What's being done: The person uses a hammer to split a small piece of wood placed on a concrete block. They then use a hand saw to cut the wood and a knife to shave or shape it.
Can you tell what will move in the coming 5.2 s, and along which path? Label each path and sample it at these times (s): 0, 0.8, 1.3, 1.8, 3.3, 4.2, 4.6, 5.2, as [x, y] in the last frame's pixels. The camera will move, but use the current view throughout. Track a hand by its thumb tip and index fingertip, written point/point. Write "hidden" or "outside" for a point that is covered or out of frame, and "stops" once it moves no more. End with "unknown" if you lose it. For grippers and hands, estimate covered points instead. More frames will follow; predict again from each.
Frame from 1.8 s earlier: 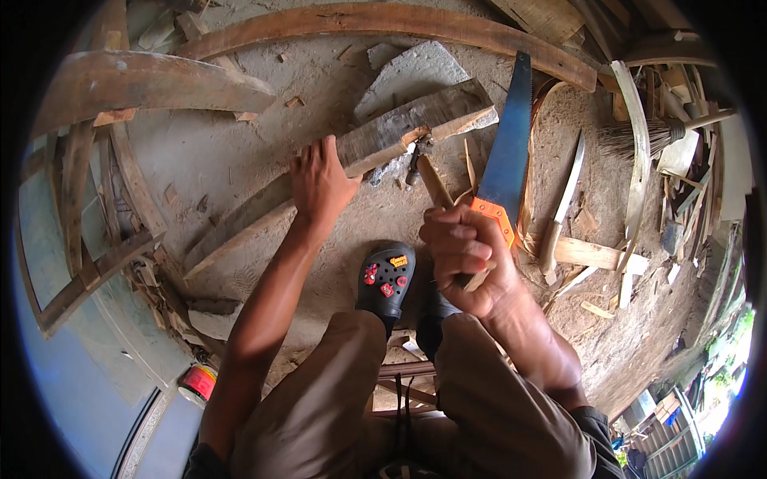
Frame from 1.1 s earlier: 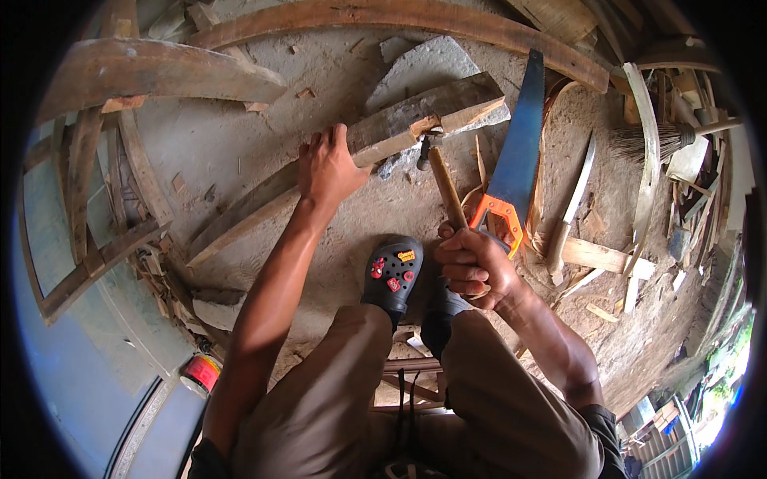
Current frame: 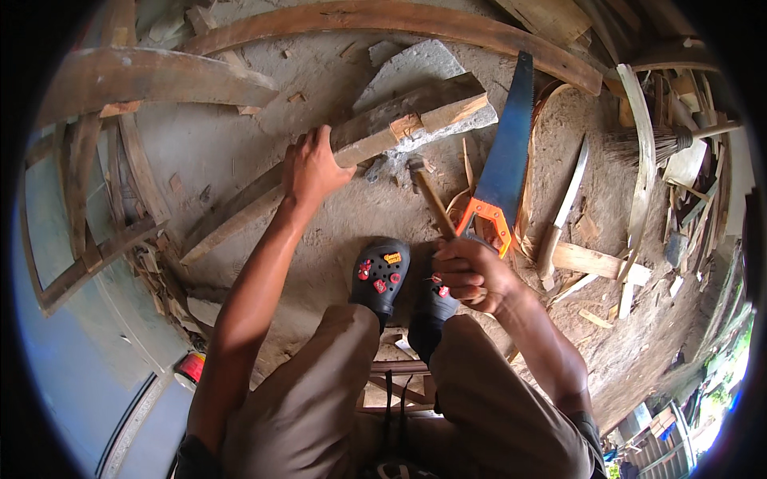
wooden-handled hammer: [440, 213] [441, 188] [439, 187] [492, 222] [461, 213] [467, 155] [454, 177] [442, 107]
notched wooden beam: [348, 146] [349, 150] [349, 150] [325, 140] stops
left hand: [348, 162]/[328, 134] [353, 164]/[332, 136] [353, 166]/[334, 132] [351, 149]/[333, 104] [401, 123]/[394, 108] [375, 143]/[350, 107] [379, 136]/[351, 101] [381, 137]/[349, 106]
right hand: [443, 247]/[458, 252] [443, 216]/[470, 227] [445, 231]/[456, 242] [487, 283]/[499, 283] [450, 265]/[458, 268] [475, 210]/[463, 226] [463, 230]/[462, 227] [471, 152]/[473, 119]

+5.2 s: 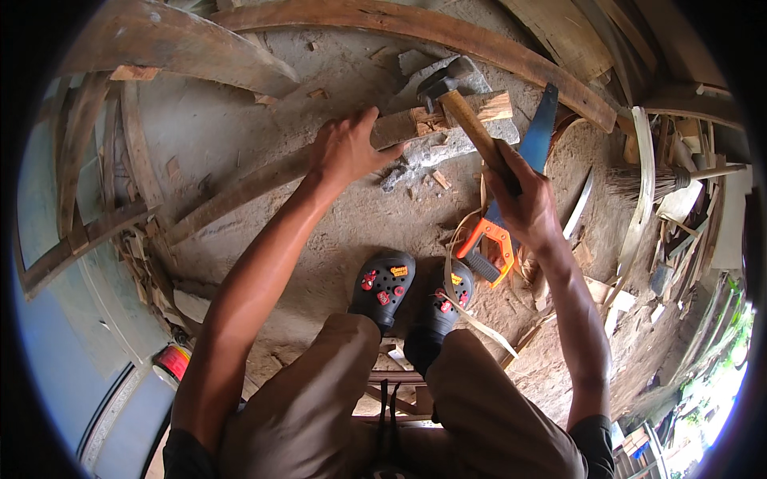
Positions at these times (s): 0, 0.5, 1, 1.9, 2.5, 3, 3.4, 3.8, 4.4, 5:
wooden-handled hammer: [475, 129] [471, 121] [457, 98] [551, 208] [553, 215] stops
hand saw with orange handle: [533, 150] [533, 150] [533, 150] [533, 150] [533, 150] [536, 213] [512, 237] [478, 200] [478, 212] [465, 155]
notched wooden beam: [339, 147] [341, 145] [343, 147] [349, 142] [356, 136] [337, 141] [339, 143] [334, 147] stops
left hand: [401, 148]/[371, 111] [402, 144]/[374, 117] [402, 147]/[369, 128] [388, 147]/[359, 111] [390, 145]/[359, 110] [396, 144]/[366, 109] [396, 145]/[367, 106] [398, 147]/[370, 112] stops
right hand: [494, 177]/[500, 144] [500, 154]/[498, 123] [488, 116]/[497, 88] [533, 228]/[537, 236] [484, 268]/[495, 250] [482, 281]/[491, 265] [485, 298]/[488, 302] [466, 277]/[472, 280] [477, 308]/[477, 304] [468, 258]/[470, 258]

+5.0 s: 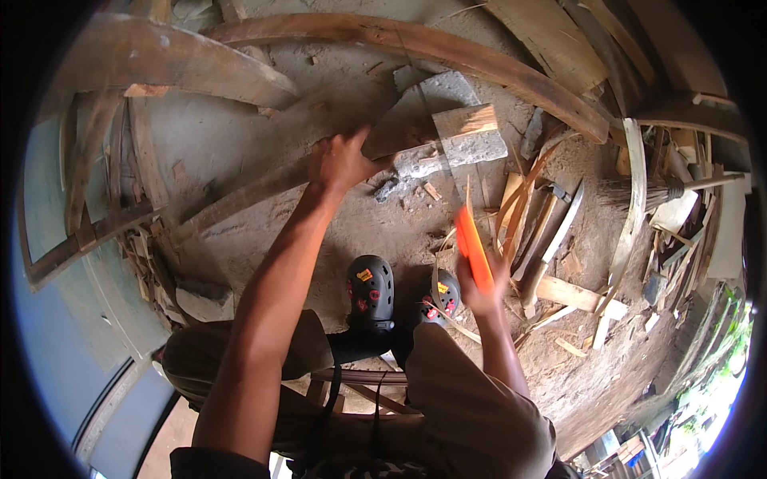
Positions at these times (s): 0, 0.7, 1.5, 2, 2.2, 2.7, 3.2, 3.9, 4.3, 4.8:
hand saw with orange handle: [449, 171] [462, 220] [453, 194] [463, 205] [474, 238] [504, 186] [460, 195] [466, 221] [465, 216] [469, 231]
notched wooden beam: [336, 158] [340, 162] [336, 158] [336, 154] [338, 151] [367, 165] stops
left hand: [396, 158]/[370, 126] [399, 160]/[369, 128] [392, 158]/[366, 131] [392, 152]/[362, 121] [391, 150]/[361, 121] [426, 167]/[403, 133] [427, 167]/[407, 133] [427, 170]/[411, 139] [425, 166]/[408, 135] [426, 167]/[407, 134]
right hand: [456, 266]/[458, 267] [472, 312]/[473, 316] [461, 283]/[463, 285] [470, 295]/[475, 300] [488, 348]/[491, 354] [475, 287]/[482, 297] [452, 267]/[457, 266] [462, 311]/[465, 312] [462, 306]/[467, 307] [465, 332]/[468, 334]

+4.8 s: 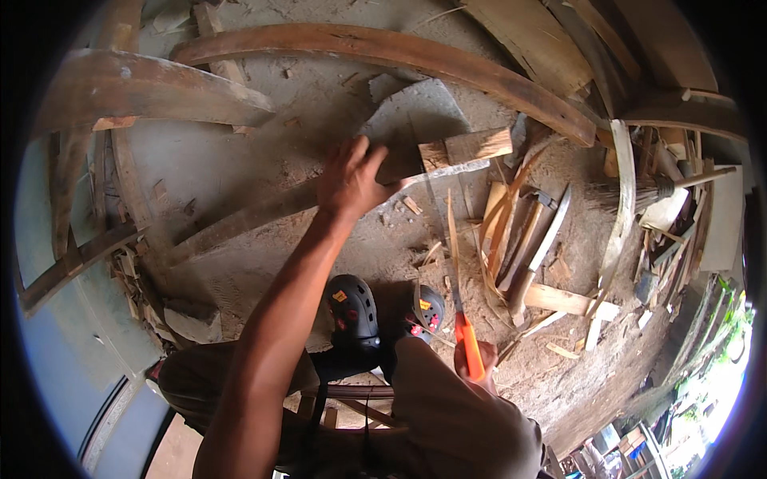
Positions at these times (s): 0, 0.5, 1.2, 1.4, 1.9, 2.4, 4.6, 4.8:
hand saw with orange handle: [447, 245] [449, 247] [440, 209] [447, 232] [437, 232] [444, 247] [441, 230] [425, 212]
notched wooden beam: [339, 184] [341, 184] [327, 188] [330, 198] [332, 203] [346, 212] [333, 191] [326, 182]
left hand: [400, 181]/[379, 148] [400, 180]/[378, 149] [399, 181]/[381, 148] [397, 192]/[383, 157] [401, 198]/[385, 157] [408, 225]/[396, 193] [404, 178]/[373, 147] [396, 172]/[367, 140]
right hand: [450, 345]/[454, 346] [453, 338]/[455, 344] [448, 316]/[452, 323] [454, 332]/[461, 334] [452, 332]/[458, 324] [452, 349]/[461, 339] [449, 323]/[454, 318] [435, 300]/[443, 296]

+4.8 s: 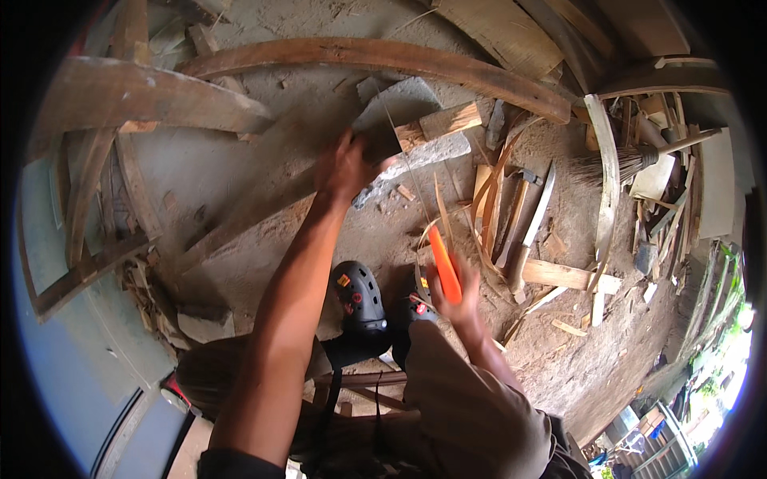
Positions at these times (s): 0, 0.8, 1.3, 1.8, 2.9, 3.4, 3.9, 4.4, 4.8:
hand saw with orange handle: [419, 195] [419, 185] [421, 188] [429, 220] [394, 155] [393, 151] [412, 174] [419, 199] [383, 143]
notched wooden beam: [330, 177] [330, 178] [327, 177] [330, 175] [328, 166] [332, 167] [330, 172] [334, 162] [330, 165]
left hand: [392, 164]/[363, 138] [390, 167]/[364, 148] [390, 164]/[364, 144] [387, 168]/[361, 149] [379, 159]/[349, 142] [381, 164]/[348, 146] [388, 161]/[354, 141] [376, 158]/[348, 135] [377, 162]/[350, 144]
right hand: [435, 275]/[442, 271] [427, 250]/[435, 249] [436, 271]/[439, 264] [446, 300]/[446, 286] [420, 247]/[420, 235] [420, 237]/[426, 233] [432, 252]/[435, 247] [442, 277]/[446, 274] [407, 232]/[410, 221]

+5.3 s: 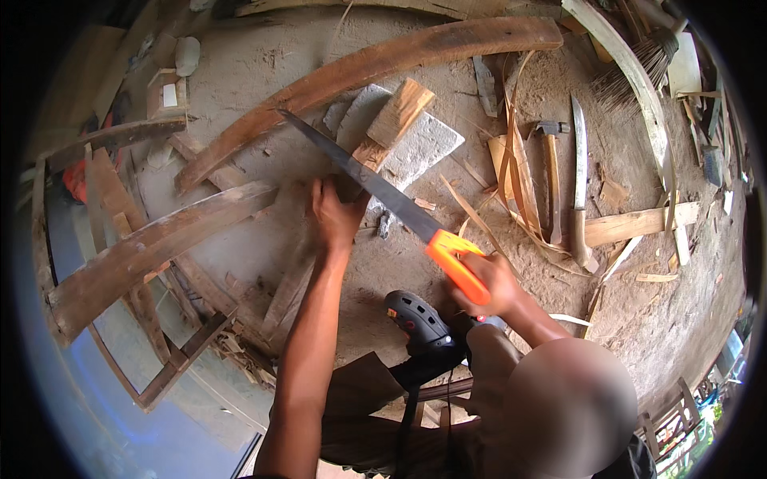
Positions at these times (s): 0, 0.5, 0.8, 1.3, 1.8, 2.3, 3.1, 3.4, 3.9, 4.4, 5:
hand saw with orange handle: [395, 201] [408, 210] [366, 174] [365, 198] [433, 197] [475, 210] [432, 177] [432, 171] [380, 145] [397, 156] [417, 174]
notched wooden beam: [331, 208] [324, 205] [324, 204] [326, 209] [337, 214] [345, 217] [332, 221] [336, 209] stops
left hand: [369, 188]/[338, 182] [360, 186]/[330, 180] [360, 181]/[330, 176] [368, 179]/[335, 171] [377, 184]/[335, 171] [386, 171]/[353, 165] [382, 169]/[353, 166] [380, 161]/[349, 157] [384, 170]/[351, 166] [381, 165]/[348, 157] [374, 169]/[343, 166]
right hand: [459, 291]/[461, 277] [471, 297]/[467, 280] [439, 260]/[443, 248] [440, 271]/[445, 262] [482, 274]/[488, 268] [517, 288]/[519, 287] [493, 251]/[496, 248] [488, 239]/[495, 236] [449, 216]/[458, 212] [469, 223]/[471, 219] [498, 256]/[497, 252]

